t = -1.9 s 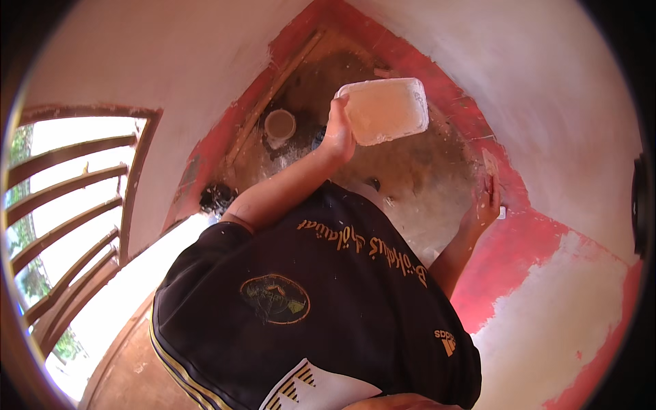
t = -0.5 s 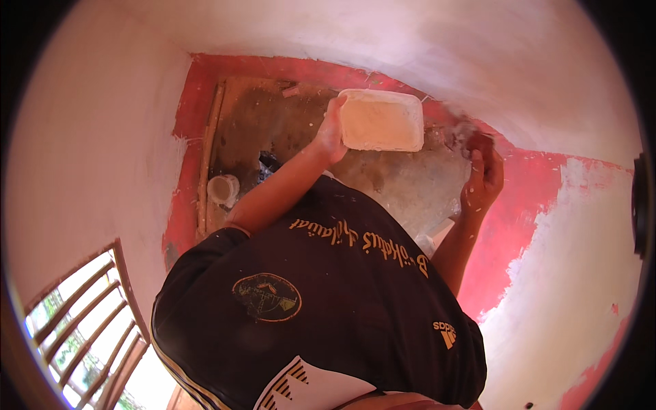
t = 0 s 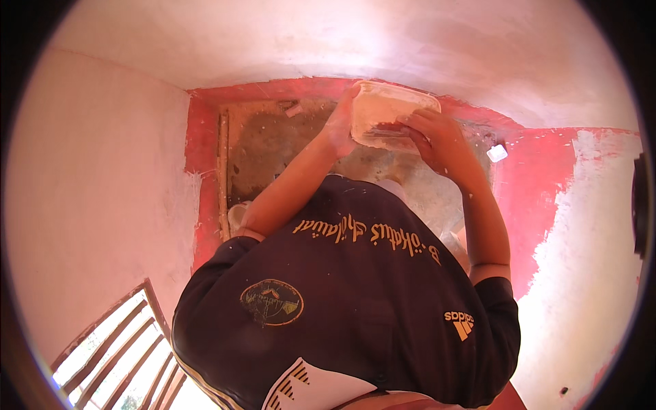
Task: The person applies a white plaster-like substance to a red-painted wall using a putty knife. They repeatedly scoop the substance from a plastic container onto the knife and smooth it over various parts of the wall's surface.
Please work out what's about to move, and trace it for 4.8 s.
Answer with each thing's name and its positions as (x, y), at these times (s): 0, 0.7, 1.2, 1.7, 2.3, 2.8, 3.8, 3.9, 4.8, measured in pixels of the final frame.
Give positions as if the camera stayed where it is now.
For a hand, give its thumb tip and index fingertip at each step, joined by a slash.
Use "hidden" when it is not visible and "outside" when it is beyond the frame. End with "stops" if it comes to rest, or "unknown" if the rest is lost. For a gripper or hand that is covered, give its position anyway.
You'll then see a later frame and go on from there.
rectangular plastic container of plaster: (394, 114) (507, 122) (518, 134) (493, 123) (405, 117) (383, 124) (363, 134) (358, 131) (471, 120)
red putty knife: (393, 129) (516, 126) (528, 142) (511, 129) (410, 117) (385, 114) (361, 143) (350, 148) (491, 112)
left hand: (356, 81)/(387, 88) (488, 99)/(498, 101) (502, 117)/(511, 115) (469, 104)/(489, 104) (367, 93)/(395, 95) (341, 93)/(374, 97) (309, 110)/(345, 103) (313, 110)/(347, 108) (444, 93)/(459, 95)
right hand: (410, 130)/(404, 121) (526, 129)/(524, 120) (534, 142)/(532, 134) (523, 131)/(518, 122) (427, 123)/(419, 113) (401, 115)/(395, 103) (381, 135)/(373, 121) (367, 144)/(358, 132) (503, 117)/(497, 109)

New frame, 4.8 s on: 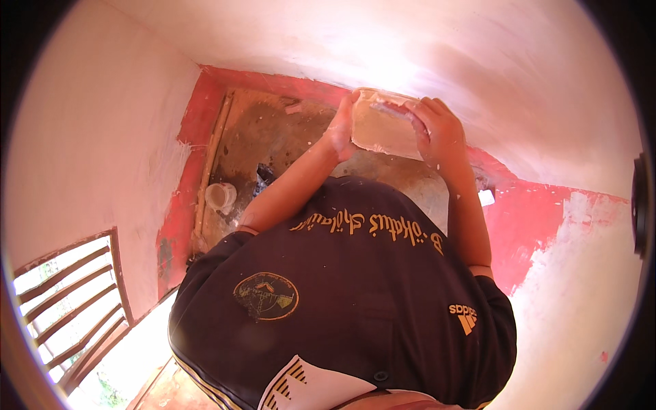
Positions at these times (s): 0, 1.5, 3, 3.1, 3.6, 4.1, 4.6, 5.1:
rectangular plastic container of plaster: (391, 124) (497, 144) (495, 127) (494, 124) (501, 129) (497, 136) (491, 137) (444, 130)
red putty knife: (398, 111) (501, 153) (531, 148) (530, 147) (541, 135) (530, 135) (512, 164) (497, 134)
left hand: (356, 92)/(384, 98) (480, 123)/(488, 123) (484, 116)/(494, 115) (481, 115)/(491, 113) (484, 124)/(492, 115) (482, 131)/(494, 121) (464, 126)/(479, 122) (409, 115)/(436, 111)
right hand: (412, 118)/(407, 108) (511, 163)/(506, 153) (539, 161)/(536, 160) (539, 158)/(537, 155) (552, 143)/(549, 133) (538, 146)/(536, 140) (523, 167)/(522, 162) (515, 147)/(514, 136)

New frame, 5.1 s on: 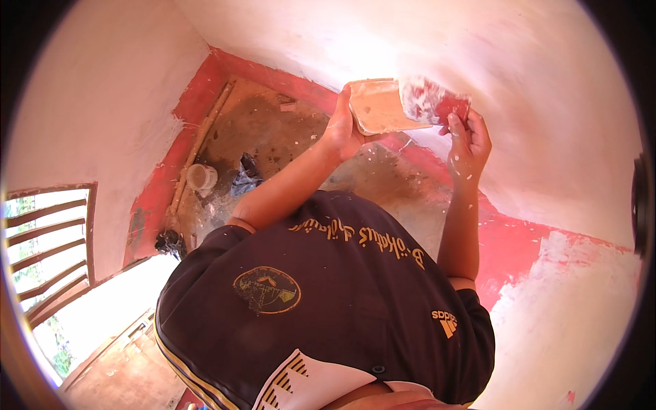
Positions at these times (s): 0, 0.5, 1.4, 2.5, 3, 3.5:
rectangular plastic container of plaster: (384, 106) (286, 92) (245, 92) (231, 74) (231, 81) (264, 81)
red putty knife: (433, 104) (310, 115) (256, 144) (234, 97) (268, 103) (282, 111)
left hand: (347, 86)/(379, 90) (251, 82)/(285, 79) (216, 86)/(244, 79) (200, 79)/(230, 68) (199, 80)/(229, 70) (229, 81)/(260, 71)
right hand: (452, 116)/(453, 107) (322, 111)/(337, 100) (263, 139)/(276, 125) (241, 124)/(234, 111) (273, 127)/(266, 113) (291, 138)/(283, 121)

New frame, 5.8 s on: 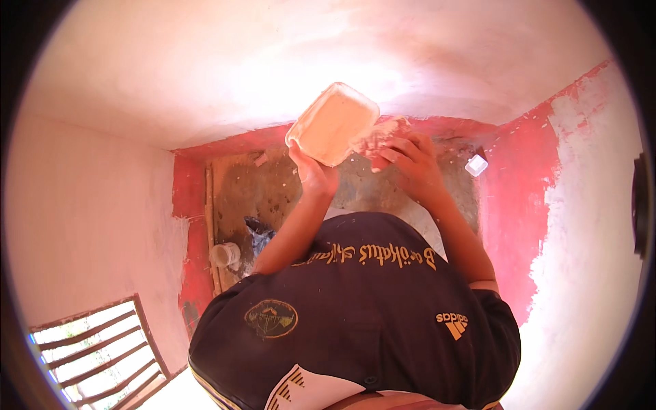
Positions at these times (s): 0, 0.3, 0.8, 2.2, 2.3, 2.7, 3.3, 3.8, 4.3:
rectangular plastic container of plaster: (332, 124) (290, 125) (199, 131) (143, 169) (145, 171) (148, 168) (154, 164) (152, 179) (154, 180)
red putty knife: (383, 141) (337, 136) (240, 124) (166, 181) (165, 176) (179, 173) (166, 136) (146, 179) (151, 181)
left hand: (288, 141)/(306, 122) (249, 139)/(269, 122) (174, 145)/(191, 129) (132, 184)/(141, 169) (135, 186)/(143, 172) (136, 188)/(145, 171) (140, 183)/(149, 165) (135, 182)/(148, 167) (139, 175)/(151, 167)
right hand: (399, 163)/(387, 152) (354, 155)/(340, 143) (251, 137)/(244, 130) (163, 175)/(168, 159) (162, 172)/(168, 156) (175, 163)/(180, 145) (161, 130)/(165, 116) (142, 171)/(141, 164) (149, 175)/(147, 169)

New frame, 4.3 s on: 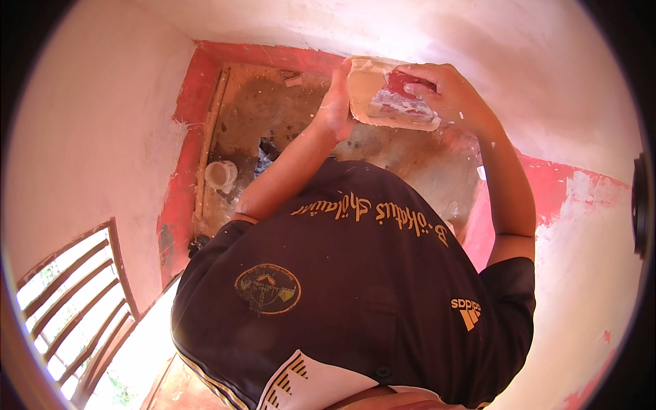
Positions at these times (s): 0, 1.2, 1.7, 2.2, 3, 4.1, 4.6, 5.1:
rectangular plastic container of plaster: (387, 93) (396, 80) (389, 88) (446, 99) (463, 102) (568, 146) (576, 130) (576, 117)
red putty knife: (404, 97) (441, 89) (411, 96) (470, 127) (481, 138) (575, 181) (582, 149) (588, 150)
left hand: (347, 60)/(373, 62) (348, 48)/(376, 50) (355, 61)/(375, 64) (432, 84)/(444, 88) (444, 93)/(439, 85) (569, 135)/(567, 133) (580, 120)/(577, 119) (581, 108)/(577, 106)
right hand: (412, 87)/(399, 70) (451, 78)/(436, 60) (423, 91)/(406, 76) (479, 107)/(469, 91) (492, 130)/(484, 122) (576, 187)/(576, 185) (581, 149)/(581, 148) (587, 146)/(583, 144)

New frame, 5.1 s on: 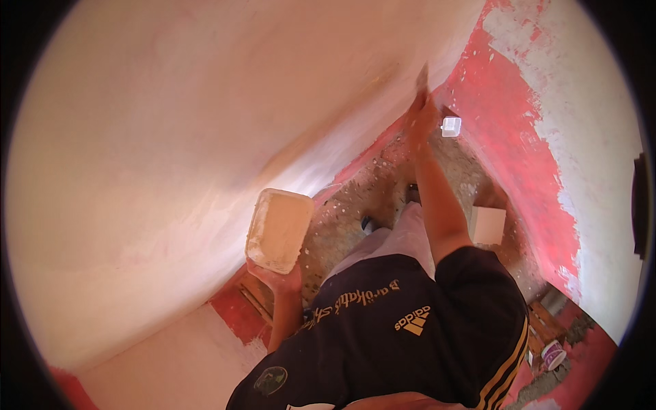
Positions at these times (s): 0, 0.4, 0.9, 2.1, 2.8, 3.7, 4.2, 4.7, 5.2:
rectangular plastic container of plaster: (280, 230) (262, 244) (261, 251) (249, 266) (247, 280) (245, 280) (244, 277) (236, 280) (240, 274)
red putty knife: (422, 84) (370, 128) (387, 111) (315, 137) (336, 167) (285, 209) (275, 220) (289, 207) (360, 103)
left hand: (247, 250)/(257, 227) (233, 265)/(242, 243) (234, 269)/(242, 250) (221, 281)/(231, 261) (221, 298)/(229, 277) (220, 299)/(228, 278) (221, 296)/(230, 276) (217, 299)/(224, 279) (225, 292)/(230, 271)
right hand: (407, 96)/(403, 95) (367, 137)/(367, 129) (378, 125)/(378, 122) (313, 161)/(318, 141) (333, 173)/(342, 158) (293, 226)/(287, 205) (287, 226)/(284, 213) (283, 214)/(284, 204) (349, 129)/(353, 113)

